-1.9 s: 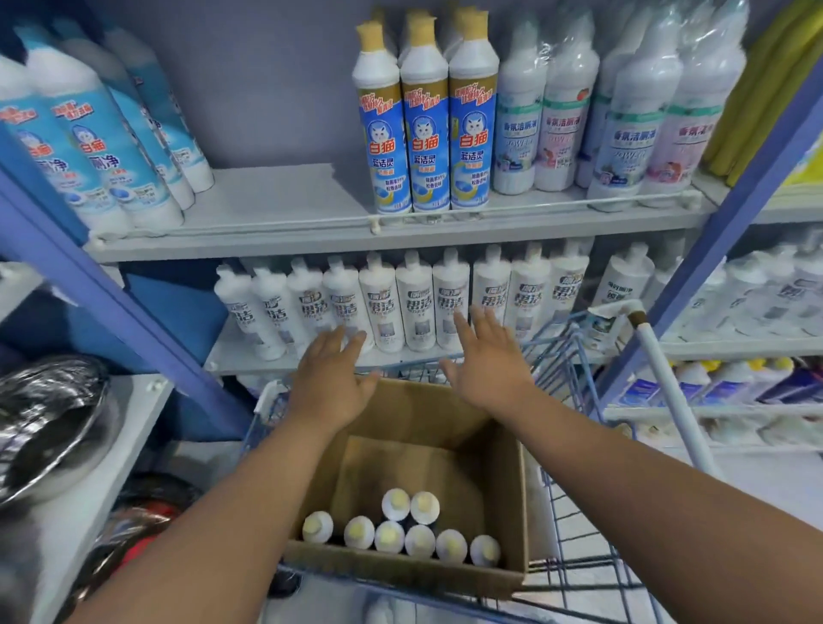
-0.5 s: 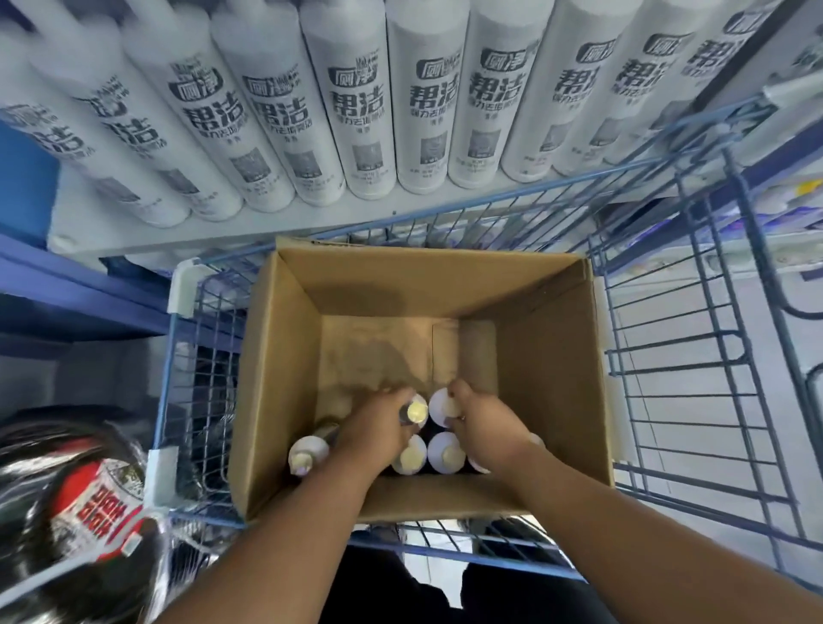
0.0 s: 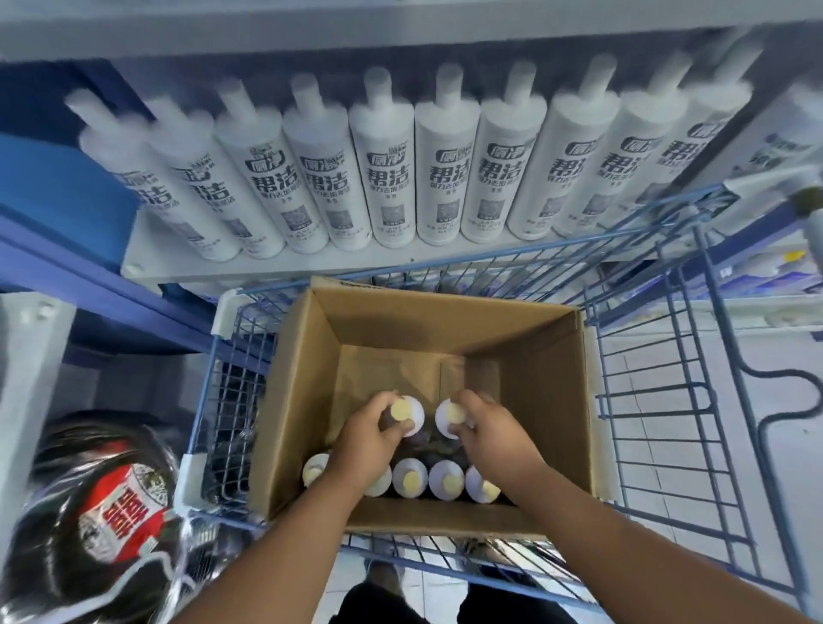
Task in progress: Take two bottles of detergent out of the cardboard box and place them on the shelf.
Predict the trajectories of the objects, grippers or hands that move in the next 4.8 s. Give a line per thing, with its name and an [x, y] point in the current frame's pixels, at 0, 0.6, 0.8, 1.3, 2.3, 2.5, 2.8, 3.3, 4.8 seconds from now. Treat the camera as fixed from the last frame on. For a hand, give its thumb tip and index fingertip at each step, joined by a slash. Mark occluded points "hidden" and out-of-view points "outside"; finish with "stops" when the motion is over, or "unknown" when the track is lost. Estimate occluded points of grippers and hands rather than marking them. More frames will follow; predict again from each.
blue detergent bottle with yellow cap: [405, 414] [285, 253] outside hidden outside outside outside outside outside
blue detergent bottle with yellow cap: [451, 417] [409, 237] hidden hidden outside outside outside outside outside
left hand: [410, 421]/[405, 404] [272, 166]/[255, 142] outside unknown
right hand: [457, 424]/[454, 410] [387, 179]/[388, 133] outside unknown

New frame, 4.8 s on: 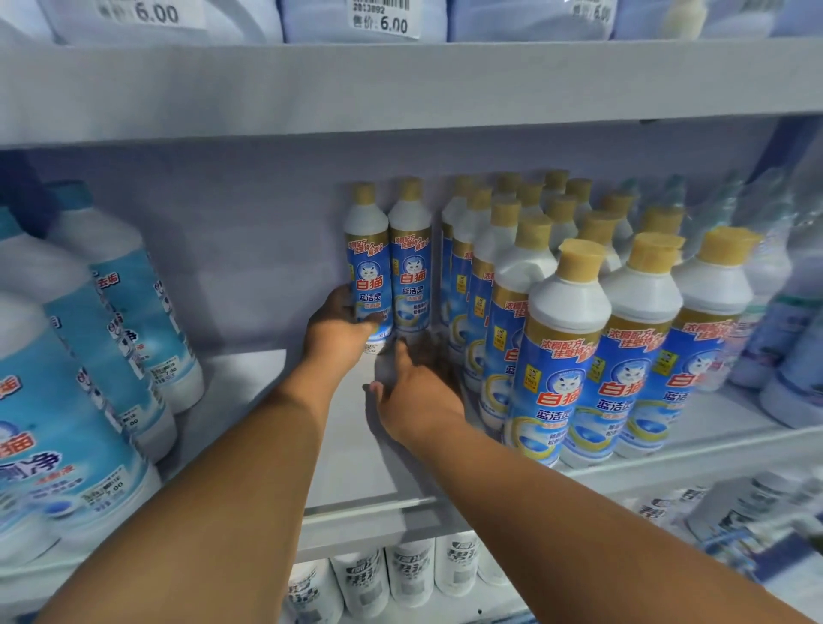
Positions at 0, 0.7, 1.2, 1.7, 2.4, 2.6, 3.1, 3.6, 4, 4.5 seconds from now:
left hand: [384, 314]/[366, 293] [389, 317]/[364, 292] [370, 393]/[339, 352] outside/[387, 558] outside outside outside outside outside outside
right hand: [380, 379]/[403, 334] [364, 400]/[393, 349] [378, 439]/[404, 378] outside/[520, 527] outside outside outside outside outside outside

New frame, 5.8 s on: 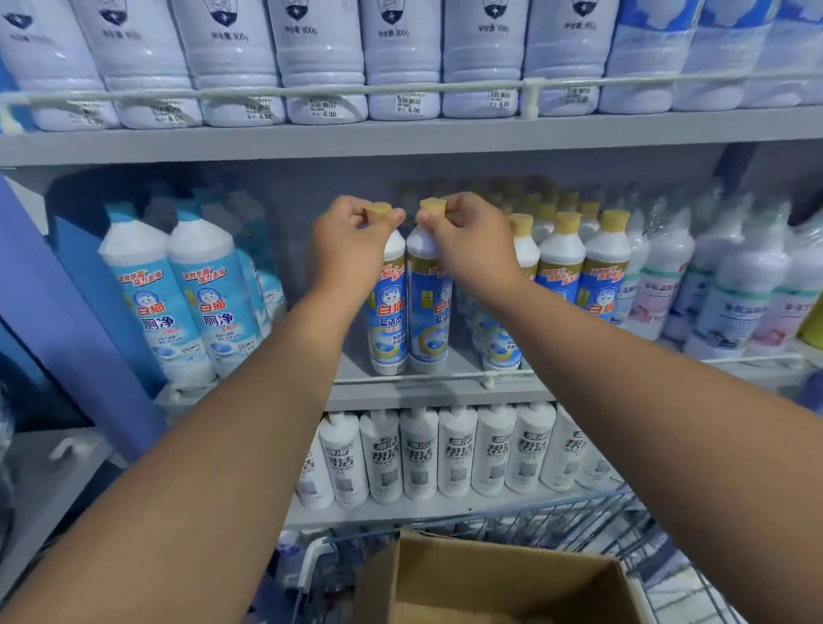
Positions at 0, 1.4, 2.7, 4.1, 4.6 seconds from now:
blue detergent bottle with yellow cap: [386, 293] [401, 282] [406, 256] [411, 253] [408, 260]
blue detergent bottle with yellow cap: [430, 289] [439, 279] [440, 253] [444, 250] [441, 259]
left hand: [400, 210]/[385, 216] [415, 332]/[398, 317] [416, 288]/[400, 278] [407, 285]/[404, 278] [408, 311]/[388, 288]
right hand: [421, 209]/[432, 214] [431, 331]/[448, 322] [428, 286]/[442, 297] [430, 288]/[449, 298] [416, 306]/[431, 302]

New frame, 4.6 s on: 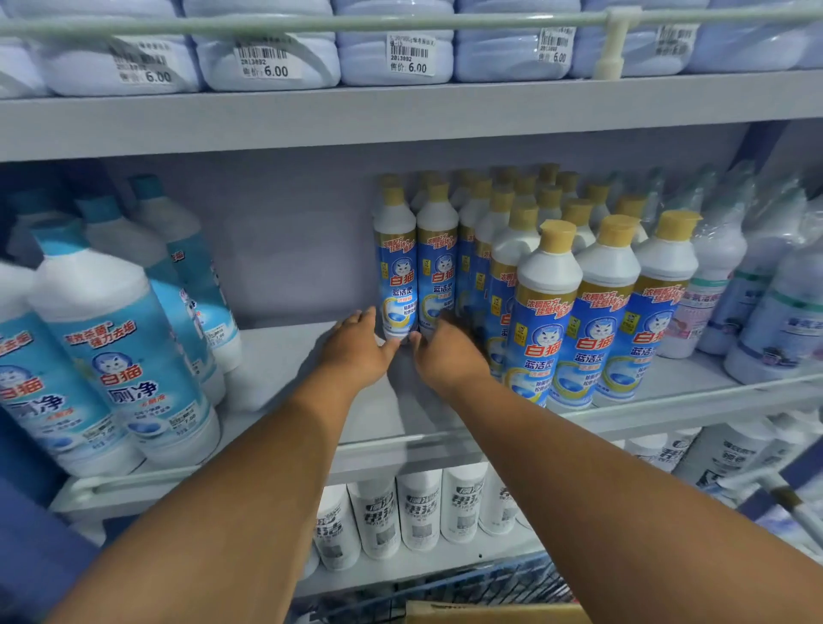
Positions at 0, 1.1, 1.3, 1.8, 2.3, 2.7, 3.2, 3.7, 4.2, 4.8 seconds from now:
blue detergent bottle with yellow cap: hidden outside outside outside outside outside outside outside outside [486, 536]
blue detergent bottle with yellow cap: hidden outside outside outside outside outside outside outside outside [571, 507]
left hand: [398, 338]/[370, 308] outside/[514, 574] outside outside outside outside outside outside outside [466, 376]/[444, 361]
right hand: [409, 334]/[426, 326] outside/[622, 557] outside outside outside outside outside outside outside [574, 378]/[551, 353]

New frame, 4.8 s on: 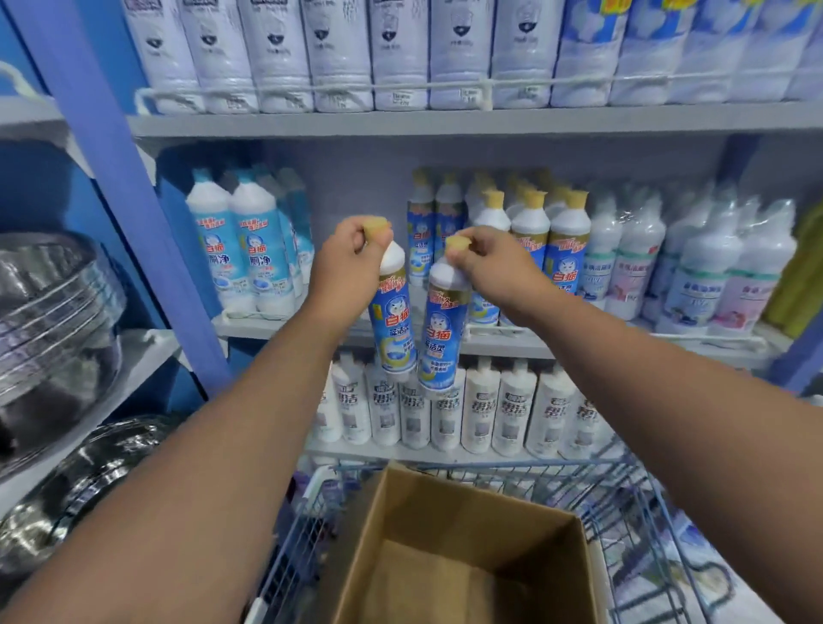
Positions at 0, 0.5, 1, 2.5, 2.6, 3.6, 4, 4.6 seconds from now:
blue detergent bottle with yellow cap: [391, 302] [380, 245] [394, 255] [417, 237] stops
blue detergent bottle with yellow cap: [445, 318] [420, 250] [429, 259] [449, 237] [448, 236] [446, 243] stops
left hand: [388, 227]/[385, 226] [381, 183]/[383, 179] [398, 197]/[397, 201] [419, 281]/[410, 266] [419, 280]/[410, 267] [408, 306]/[400, 289] [434, 362]/[423, 340] [514, 567]/[499, 524]
right hand: [449, 249]/[446, 241] [422, 184]/[425, 178] [429, 194]/[440, 194] [442, 289]/[447, 288] [440, 288]/[441, 289] [418, 313]/[433, 298] [459, 378]/[466, 348] [542, 607]/[535, 557]

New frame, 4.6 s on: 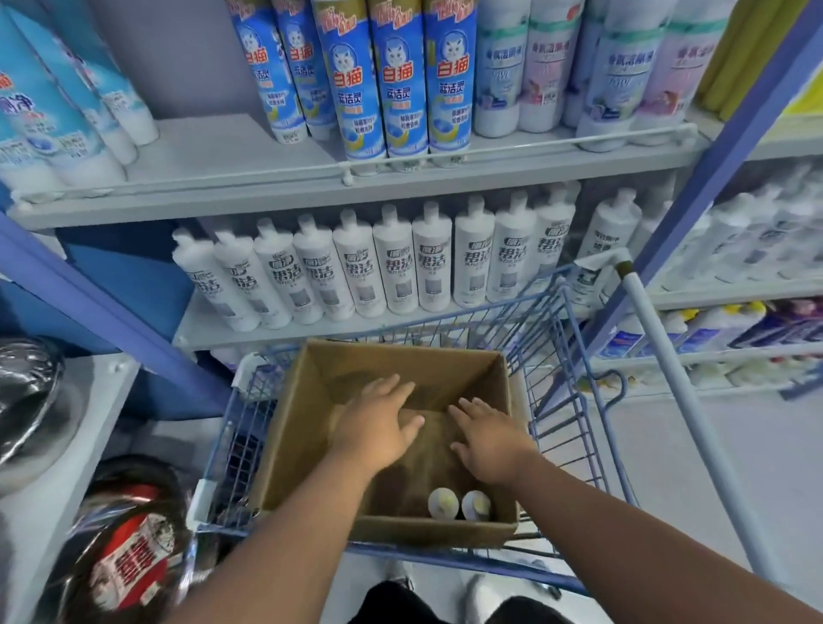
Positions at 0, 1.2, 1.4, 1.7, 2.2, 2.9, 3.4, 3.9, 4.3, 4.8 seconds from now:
blue detergent bottle with yellow cap: [442, 503] [444, 467] [444, 462] [431, 463] [373, 405] [119, 43] outside [153, 7] [167, 10] [176, 8]
blue detergent bottle with yellow cap: [476, 506] [463, 477] [462, 474] [454, 471] [415, 408] [196, 70] outside outside outside [225, 2]
left hand: [423, 412]/[411, 376] [445, 477]/[443, 467] [448, 473]/[448, 467] [434, 473]/[434, 467] [379, 384]/[377, 367] outside outside outside outside outside
right hand: [454, 438]/[450, 397] [475, 479]/[469, 476] [472, 472]/[468, 467] [465, 475]/[460, 467] [422, 379]/[414, 368] outside outside outside outside outside

